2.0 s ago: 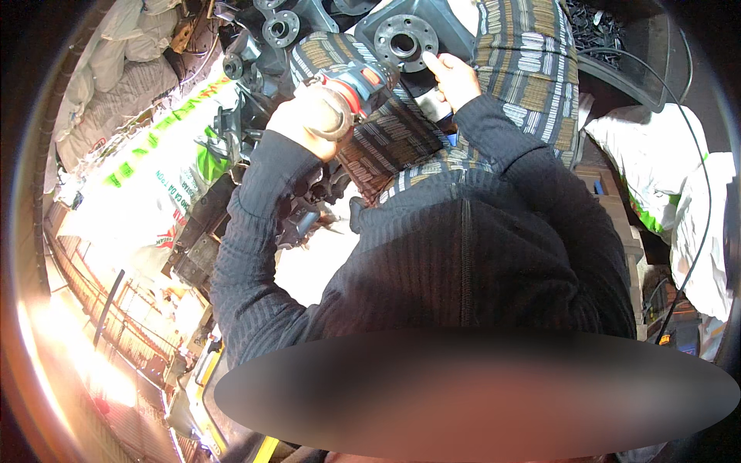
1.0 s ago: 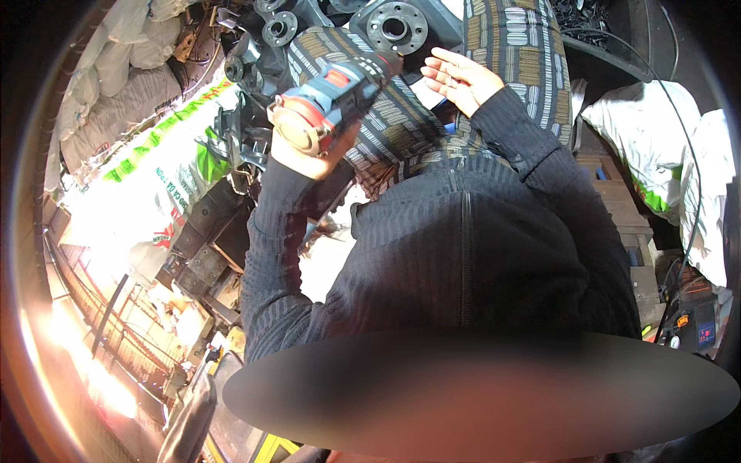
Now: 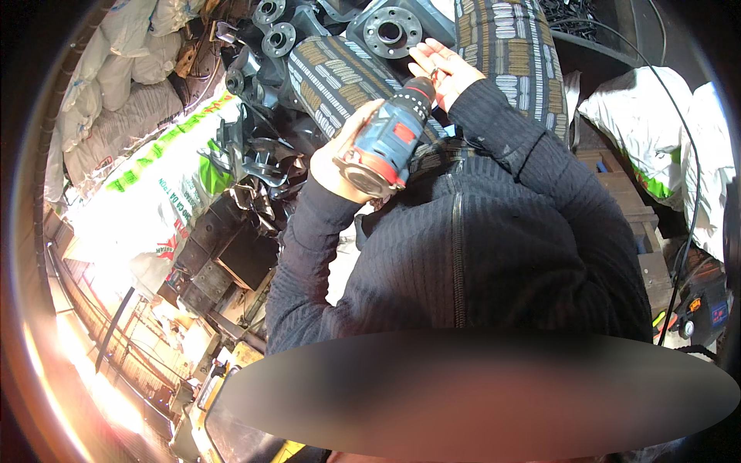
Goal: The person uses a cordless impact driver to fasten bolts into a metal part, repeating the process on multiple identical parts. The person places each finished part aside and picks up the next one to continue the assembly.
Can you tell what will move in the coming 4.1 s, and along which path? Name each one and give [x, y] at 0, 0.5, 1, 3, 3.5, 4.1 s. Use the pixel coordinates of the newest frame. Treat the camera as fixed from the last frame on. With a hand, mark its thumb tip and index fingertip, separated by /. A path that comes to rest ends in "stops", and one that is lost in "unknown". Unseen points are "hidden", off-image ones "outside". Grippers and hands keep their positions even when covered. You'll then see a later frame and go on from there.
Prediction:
blue and red cordless driver: [388, 137] [355, 87] [362, 70] [353, 125] [355, 124] [328, 52]
left hand: [398, 169]/[378, 107] [361, 115]/[352, 87] [358, 94]/[355, 68] [367, 141]/[373, 115] [353, 119]/[356, 94] [330, 79]/[333, 54]
right hand: [442, 53]/[427, 45] [425, 57]/[419, 53] [410, 54]/[410, 60] [432, 47]/[415, 44] [419, 43]/[404, 40] [409, 39]/[412, 32]

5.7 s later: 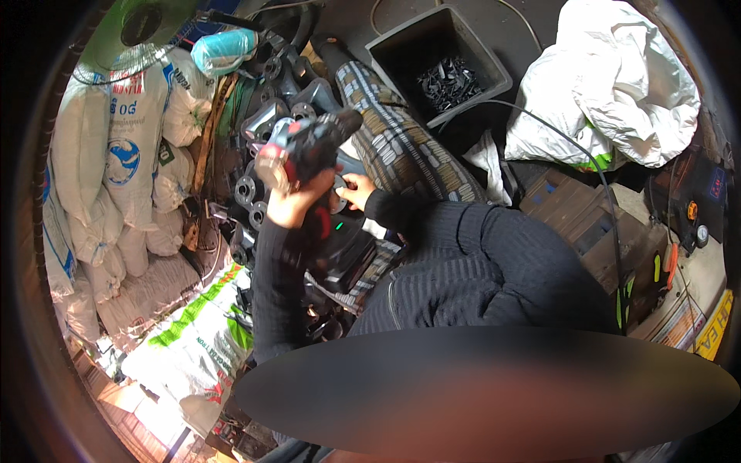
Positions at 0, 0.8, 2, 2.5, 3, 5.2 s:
blue and red cordless driver: [307, 148] [425, 38] hidden [385, 304] stops
dark metal part with round flange: [339, 189] [333, 190] [257, 231] [240, 300] stops
left hand: [330, 173]/[326, 148] [464, 59]/[435, 42] [252, 254]/[256, 252] outside outside [287, 403]/[289, 388]
right hand: [336, 189]/[337, 183] [382, 191]/[382, 181] [177, 345]/[99, 273] unknown

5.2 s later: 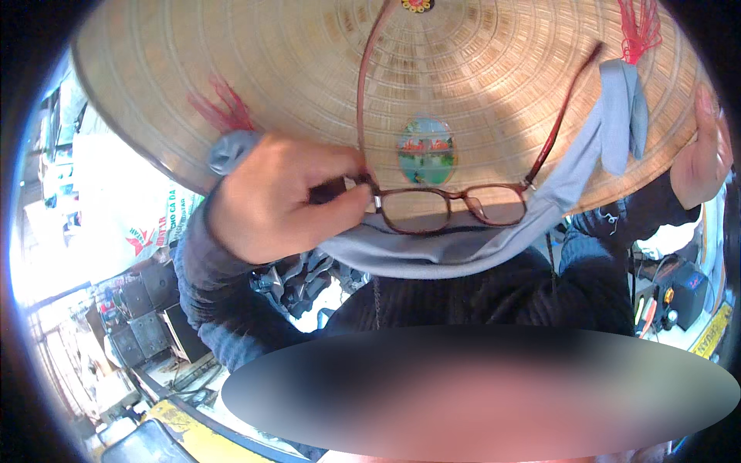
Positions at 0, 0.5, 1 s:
left hand: [349, 206]/[364, 191] [177, 105]/[101, 54] unknown

